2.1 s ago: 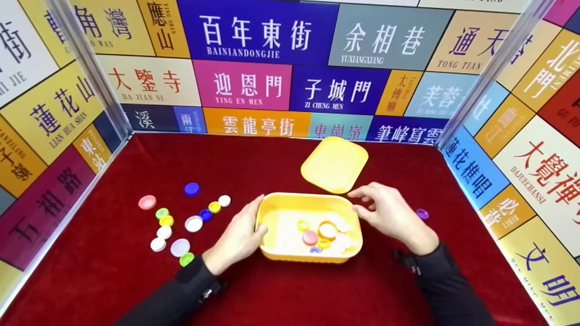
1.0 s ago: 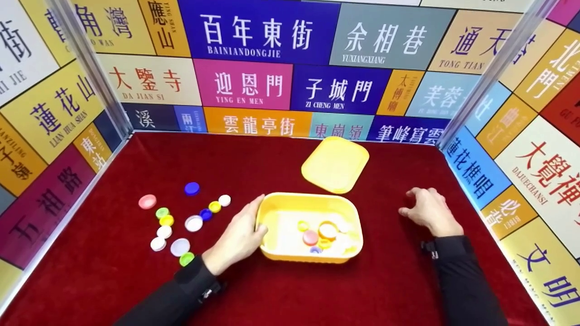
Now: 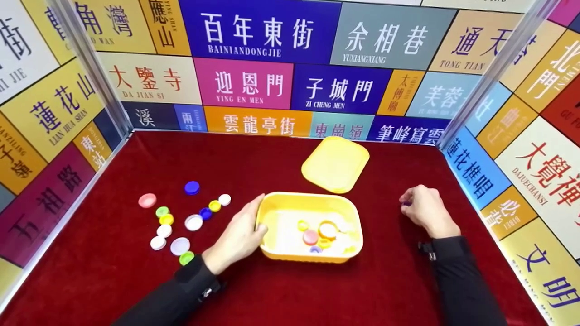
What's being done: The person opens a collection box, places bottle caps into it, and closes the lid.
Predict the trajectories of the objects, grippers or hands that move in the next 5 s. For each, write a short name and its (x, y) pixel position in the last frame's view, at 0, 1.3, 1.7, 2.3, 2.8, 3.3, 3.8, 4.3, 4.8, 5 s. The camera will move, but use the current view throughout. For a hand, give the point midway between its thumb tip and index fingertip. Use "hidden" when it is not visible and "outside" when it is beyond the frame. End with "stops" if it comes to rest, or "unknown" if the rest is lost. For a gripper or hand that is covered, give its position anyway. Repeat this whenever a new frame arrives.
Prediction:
purple bottle cap: (404, 206) (332, 224) (321, 240) stops
left hand: (270, 204) (270, 204) (270, 204) (269, 204) (270, 204) (269, 204) (269, 204) (269, 202) (245, 187) (240, 194)
right hand: (406, 201) (332, 223) (327, 231) (329, 226) (333, 218) (352, 202) (352, 214) stops

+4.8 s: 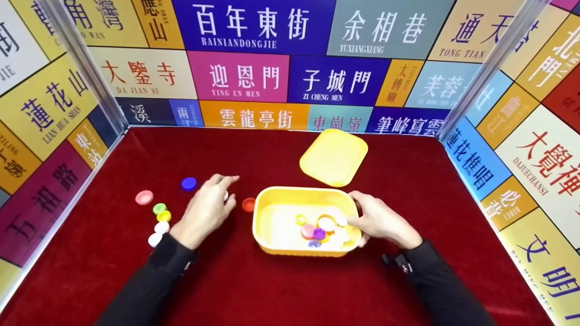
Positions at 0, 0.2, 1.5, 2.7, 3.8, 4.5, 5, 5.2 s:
white bottle cap: (226, 196) (225, 195) (242, 195) (282, 224) stops
red bottle cap: (248, 205) (248, 205) (248, 205) (248, 205) (248, 205) (250, 205) (247, 197) (247, 189)
left hand: (243, 183) (237, 189) (253, 192) (294, 217) (260, 190) (259, 203) (258, 195) (258, 185)

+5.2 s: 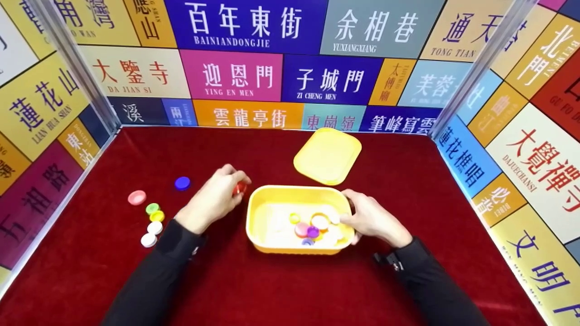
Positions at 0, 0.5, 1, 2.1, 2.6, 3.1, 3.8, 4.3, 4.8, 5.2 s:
red bottle cap: (240, 187) (260, 197) (272, 217) (262, 235) stops
large blue bottle cap: (182, 183) (182, 183) (182, 183) (182, 183) (182, 183) (187, 185) (192, 187) (198, 183) (218, 178) (248, 189)
left hand: (251, 184) (272, 194) (285, 216) (274, 196) (244, 175) (211, 170) (200, 183) (207, 180) (229, 175) (261, 185)

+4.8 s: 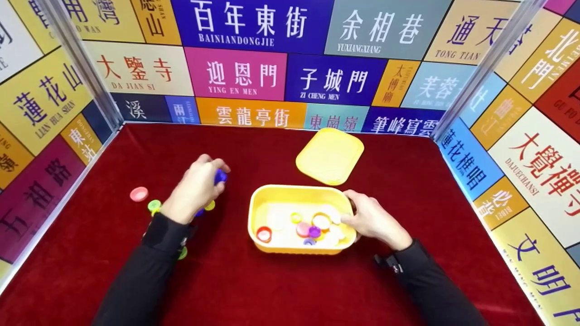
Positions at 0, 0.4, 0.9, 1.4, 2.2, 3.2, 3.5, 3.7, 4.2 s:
large blue bottle cap: (220, 176) (251, 187) (271, 210) (272, 217) stops
yellow bottle cap: (209, 205) (209, 205) (209, 205) (209, 205) hidden (214, 204) (218, 204) (218, 200) (235, 188)
left hand: (231, 173) (264, 184) (283, 208) (282, 208) (245, 186) (222, 200) (226, 200) (228, 198) (246, 186)

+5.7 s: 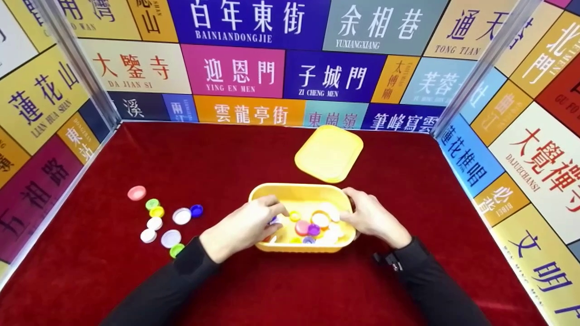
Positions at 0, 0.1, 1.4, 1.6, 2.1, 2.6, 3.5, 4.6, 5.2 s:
small blue bottle cap: (197, 211) (197, 211) (197, 211) (197, 211) (197, 211) (199, 205) (221, 185) (280, 220) (299, 233)
left hand: (291, 216) (290, 215) (245, 181) (228, 187) (209, 206) (209, 203) (235, 183) (291, 219) (292, 217)

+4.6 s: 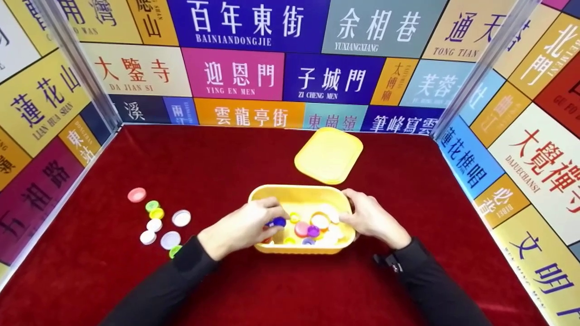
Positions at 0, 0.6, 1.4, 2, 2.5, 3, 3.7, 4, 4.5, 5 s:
small blue bottle cap: (279, 222) (299, 235) stops
pink bottle cap: (137, 195) (137, 195) (137, 195) hidden hidden hidden (164, 182) (182, 181) (226, 187) (265, 206)
left hand: (291, 220) (291, 218) (260, 192) (186, 179) (156, 187) (151, 190) (176, 179) (195, 178) (239, 180) (276, 201)

